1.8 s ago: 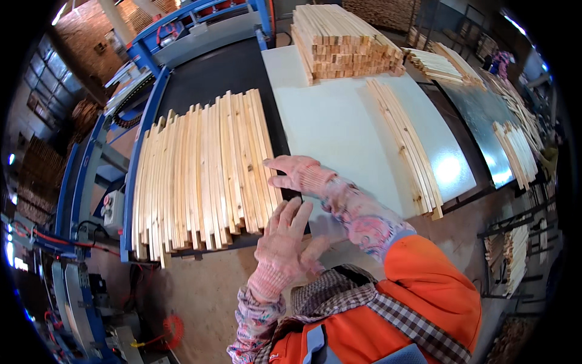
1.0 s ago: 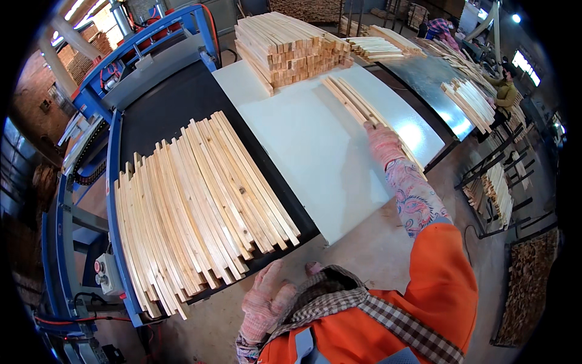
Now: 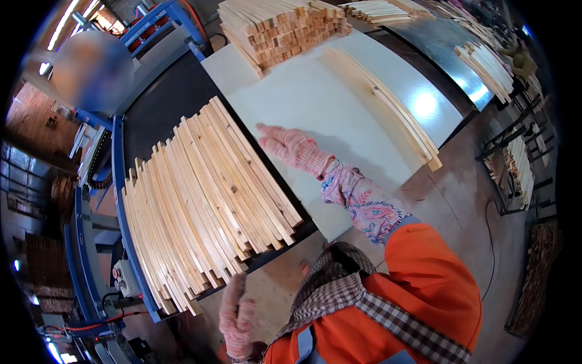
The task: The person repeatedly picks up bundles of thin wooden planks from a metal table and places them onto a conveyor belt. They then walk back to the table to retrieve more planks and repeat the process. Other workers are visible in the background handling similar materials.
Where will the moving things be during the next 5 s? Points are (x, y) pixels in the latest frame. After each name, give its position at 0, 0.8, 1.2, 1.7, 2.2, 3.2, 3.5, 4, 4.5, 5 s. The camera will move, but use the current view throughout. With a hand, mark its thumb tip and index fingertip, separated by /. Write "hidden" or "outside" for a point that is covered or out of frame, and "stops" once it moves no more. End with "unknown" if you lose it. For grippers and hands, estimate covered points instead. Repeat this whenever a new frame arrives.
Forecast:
thin wooden plank: (387, 105) (382, 99) (333, 125) (260, 139) (256, 142) hidden hidden hidden hidden hidden
long thin wooden plank: (396, 103) (396, 103) (396, 103) (396, 103) (396, 103) (395, 105) (362, 123) (313, 132) stops
left hand: (250, 301)/(235, 279) (167, 325)/(163, 315) (168, 323)/(161, 313) (154, 319)/(147, 310) (130, 277)/(116, 278) (319, 282)/(308, 257) (352, 268)/(343, 243) (386, 279)/(396, 262) (480, 208)/(478, 204) (480, 156)/(480, 154)
right hand: (259, 150)/(255, 133) (392, 105)/(393, 90) (354, 141)/(342, 123) (266, 142)/(266, 137) (305, 142)/(300, 137) (397, 129)/(402, 99) (367, 141)/(365, 117) (425, 166)/(435, 147) (445, 258)/(443, 257) (475, 197)/(472, 197)

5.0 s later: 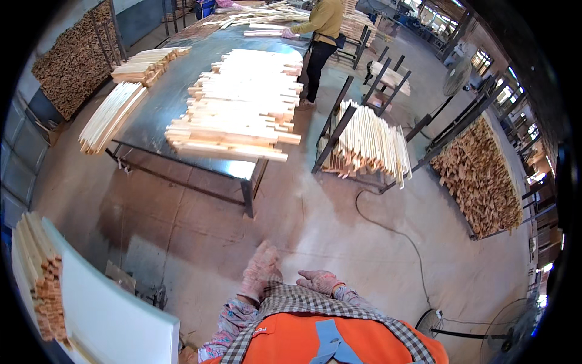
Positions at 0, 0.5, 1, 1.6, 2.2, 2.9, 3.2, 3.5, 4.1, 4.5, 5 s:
bundle of thin wooden planks: (232, 132) (232, 132) (242, 118) (237, 112) (234, 123) (225, 125) (220, 127) (220, 130) (216, 142) (205, 156) (225, 354)
left hand: (268, 255)/(271, 242) (245, 178)/(240, 178) (235, 163)/(231, 169) (239, 157)/(233, 164) (217, 173)/(213, 180) (219, 168)/(211, 177) (214, 167)/(204, 177) (223, 187)/(221, 189) (230, 189)/(227, 191) (218, 182)/(202, 196) outside
right hand: (299, 283)/(302, 272) (327, 163)/(318, 172) (298, 118)/(296, 118) (300, 107)/(294, 116) (295, 131)/(290, 137) (245, 114)/(249, 116) (240, 109)/(250, 117) (247, 117)/(251, 124) (246, 122)/(247, 135) (217, 112)/(211, 130) (177, 296)/(188, 308)

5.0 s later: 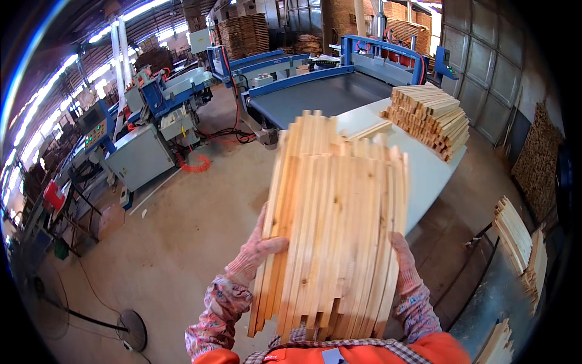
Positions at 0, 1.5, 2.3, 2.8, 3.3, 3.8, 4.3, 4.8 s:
bundle of thin wooden planks: (332, 232) (296, 116) (294, 110) (294, 109) (302, 100) (307, 121) (306, 109) (308, 111)
left hand: (286, 239)/(271, 206) (280, 97)/(287, 96) (276, 93)/(277, 93) (283, 91)/(283, 91) (288, 79)/(291, 76) (312, 106)/(312, 107) (265, 105)/(269, 97) (268, 119)/(272, 108)
right hand: (394, 233)/(377, 235) (311, 95)/(311, 105) (304, 99)/(310, 106) (301, 94)/(309, 104) (313, 89)/(321, 95) (340, 122)/(348, 124) (334, 115)/(344, 119) (325, 118)/(335, 127)

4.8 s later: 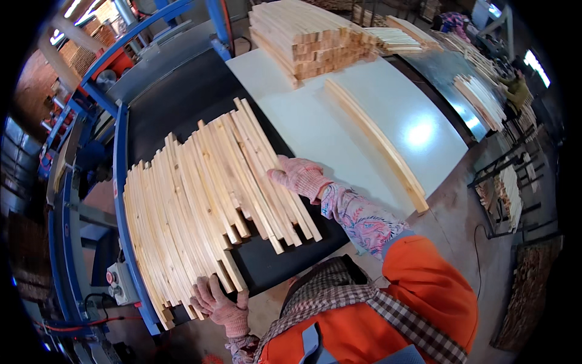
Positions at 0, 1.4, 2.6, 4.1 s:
long thin wooden plank: (380, 141) (278, 148) (287, 145) hidden
bundle of thin wooden planks: (211, 205) (208, 202) (198, 215) (198, 215)
left hand: (244, 288)/(210, 279) (243, 285)/(223, 277) (123, 287)/(107, 289) (412, 303)/(413, 293)
right hand: (271, 173)/(282, 163) (252, 146)/(252, 128) (334, 126)/(321, 127) (401, 279)/(389, 278)

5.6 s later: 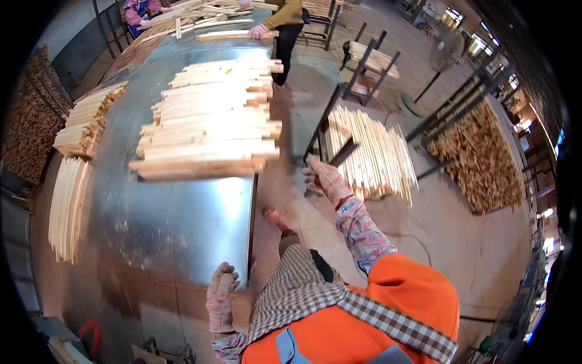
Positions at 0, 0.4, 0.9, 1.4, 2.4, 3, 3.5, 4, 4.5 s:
bundle of thin wooden planks: (207, 136) (207, 136) (211, 126) (208, 129) (203, 132) (190, 139) (190, 154) (219, 203) (256, 221)
left hand: (226, 276)/(226, 265) (207, 192)/(203, 196) (218, 174)/(210, 185) (216, 179)/(209, 194) (203, 192)/(206, 196) (175, 199)/(173, 204) (179, 211)/(173, 212) (228, 269)/(216, 270) (268, 282)/(276, 272)
right hand: (312, 161)/(306, 165) (276, 96)/(275, 106) (272, 97)/(272, 102) (263, 105)/(266, 106) (255, 119)/(258, 117) (217, 98)/(210, 107) (229, 107)/(219, 110) (279, 150)/(270, 150) unknown

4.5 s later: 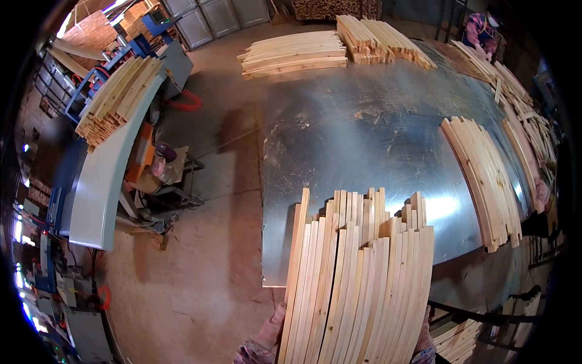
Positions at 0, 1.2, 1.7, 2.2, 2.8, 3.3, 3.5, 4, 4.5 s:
bundle of thin wooden planks: (356, 287) (165, 322) (91, 289) (70, 238) (66, 210) (76, 205) (68, 206) (65, 203) (66, 208)
left hand: (283, 304)/(296, 309) (128, 345)/(148, 334) (80, 320)/(90, 313) (60, 262)/(68, 257) (55, 210)/(62, 207) (67, 205)/(71, 203) (61, 211)/(63, 206) (61, 202)/(62, 204) (59, 207)/(60, 208)

